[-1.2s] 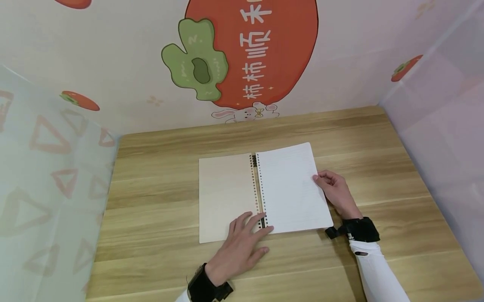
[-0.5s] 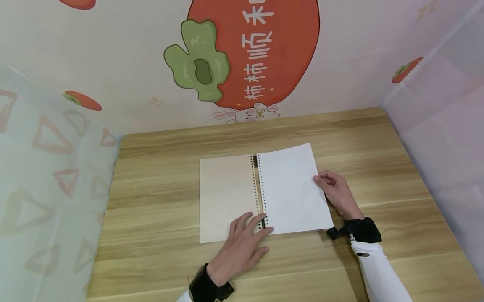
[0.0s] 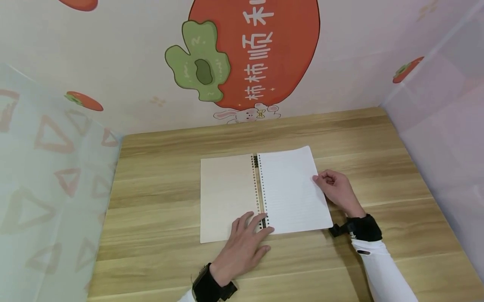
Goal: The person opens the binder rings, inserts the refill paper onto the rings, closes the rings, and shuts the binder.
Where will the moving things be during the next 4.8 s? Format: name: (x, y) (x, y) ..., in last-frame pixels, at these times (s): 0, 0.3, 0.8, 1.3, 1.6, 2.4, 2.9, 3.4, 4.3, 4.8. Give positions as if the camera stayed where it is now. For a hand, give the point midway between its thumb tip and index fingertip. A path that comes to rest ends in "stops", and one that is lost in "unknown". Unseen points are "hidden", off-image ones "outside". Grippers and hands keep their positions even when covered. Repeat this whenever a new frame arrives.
left hand: (268, 241) (267, 241) (268, 241) (267, 240) (261, 227) (240, 181) (238, 166) (240, 161) (246, 157) (247, 158)
right hand: (313, 181) (312, 182) (313, 184) (315, 181) (314, 175) (302, 160) (294, 154) (284, 151) (261, 154) (257, 155)

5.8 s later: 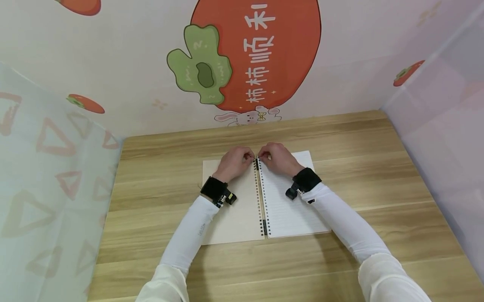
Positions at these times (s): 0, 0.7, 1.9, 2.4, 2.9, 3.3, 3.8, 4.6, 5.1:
left hand: (250, 160) (252, 159) (251, 158) (251, 158) (251, 158) (249, 159) (249, 163) (252, 169) (252, 169)
right hand: (257, 158) (255, 158) (254, 157) (255, 157) (254, 157) (256, 158) (258, 163) (258, 168) (257, 169)

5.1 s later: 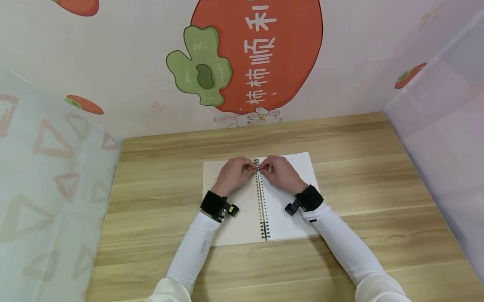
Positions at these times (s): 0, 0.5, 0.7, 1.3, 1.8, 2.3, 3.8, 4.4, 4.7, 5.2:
left hand: (252, 171) (253, 170) (252, 171) (253, 171) (252, 171) (249, 174) (253, 217) (255, 222) stops
right hand: (257, 171) (257, 171) (257, 171) (257, 171) (256, 171) (261, 173) (269, 216) (265, 223) stops

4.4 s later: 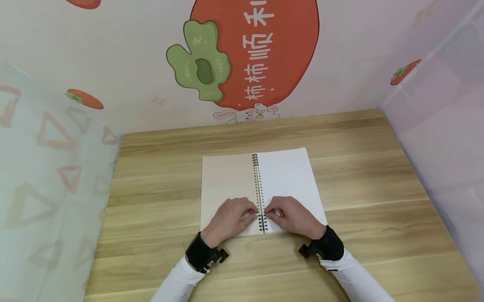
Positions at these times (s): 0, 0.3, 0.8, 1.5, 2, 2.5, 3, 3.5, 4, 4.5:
left hand: (254, 216) (255, 218) (256, 218) (256, 216) (256, 217) (256, 217) (256, 217) (255, 219) (255, 227) (258, 232)
right hand: (263, 217) (262, 217) (262, 217) (260, 217) (260, 217) (261, 217) (260, 216) (264, 217) (266, 223) (265, 231)

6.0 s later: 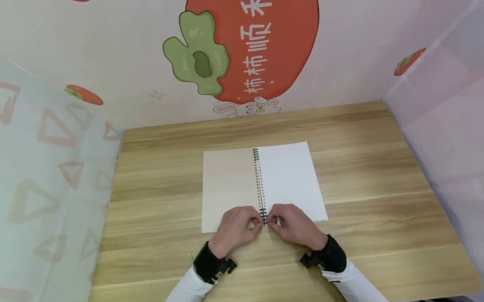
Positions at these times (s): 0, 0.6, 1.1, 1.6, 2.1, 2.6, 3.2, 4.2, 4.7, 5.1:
left hand: (258, 227) (257, 227) (256, 223) (234, 199) (212, 186) (206, 184) (199, 185) (203, 179) (209, 175) (223, 174)
right hand: (265, 225) (265, 226) (265, 225) (260, 210) (249, 202) (239, 205) (239, 207) (233, 201) (228, 185) (224, 177)

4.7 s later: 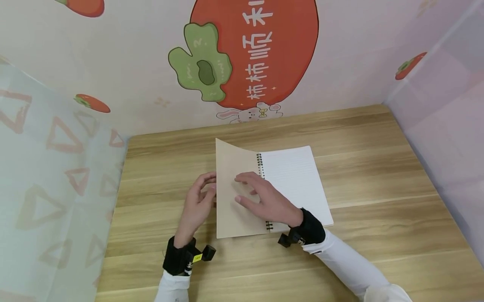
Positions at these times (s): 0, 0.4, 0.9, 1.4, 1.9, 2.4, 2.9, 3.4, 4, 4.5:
tan ring binder: (262, 190) (266, 189) (267, 190) (267, 189) (269, 186) (267, 185) (275, 185) (281, 186) stops
white lined refill paper: (294, 186) (294, 186) (294, 186) (294, 186) (294, 186) (297, 181) (303, 175) (303, 175) hidden hidden
left hand: (213, 179) (227, 179) (236, 181) (242, 183) (244, 185) (245, 187) (247, 187) stops
right hand: (232, 190) (228, 181) (233, 179) (248, 175) (264, 171) (265, 171) (281, 168) (299, 169) (304, 171) (302, 174)

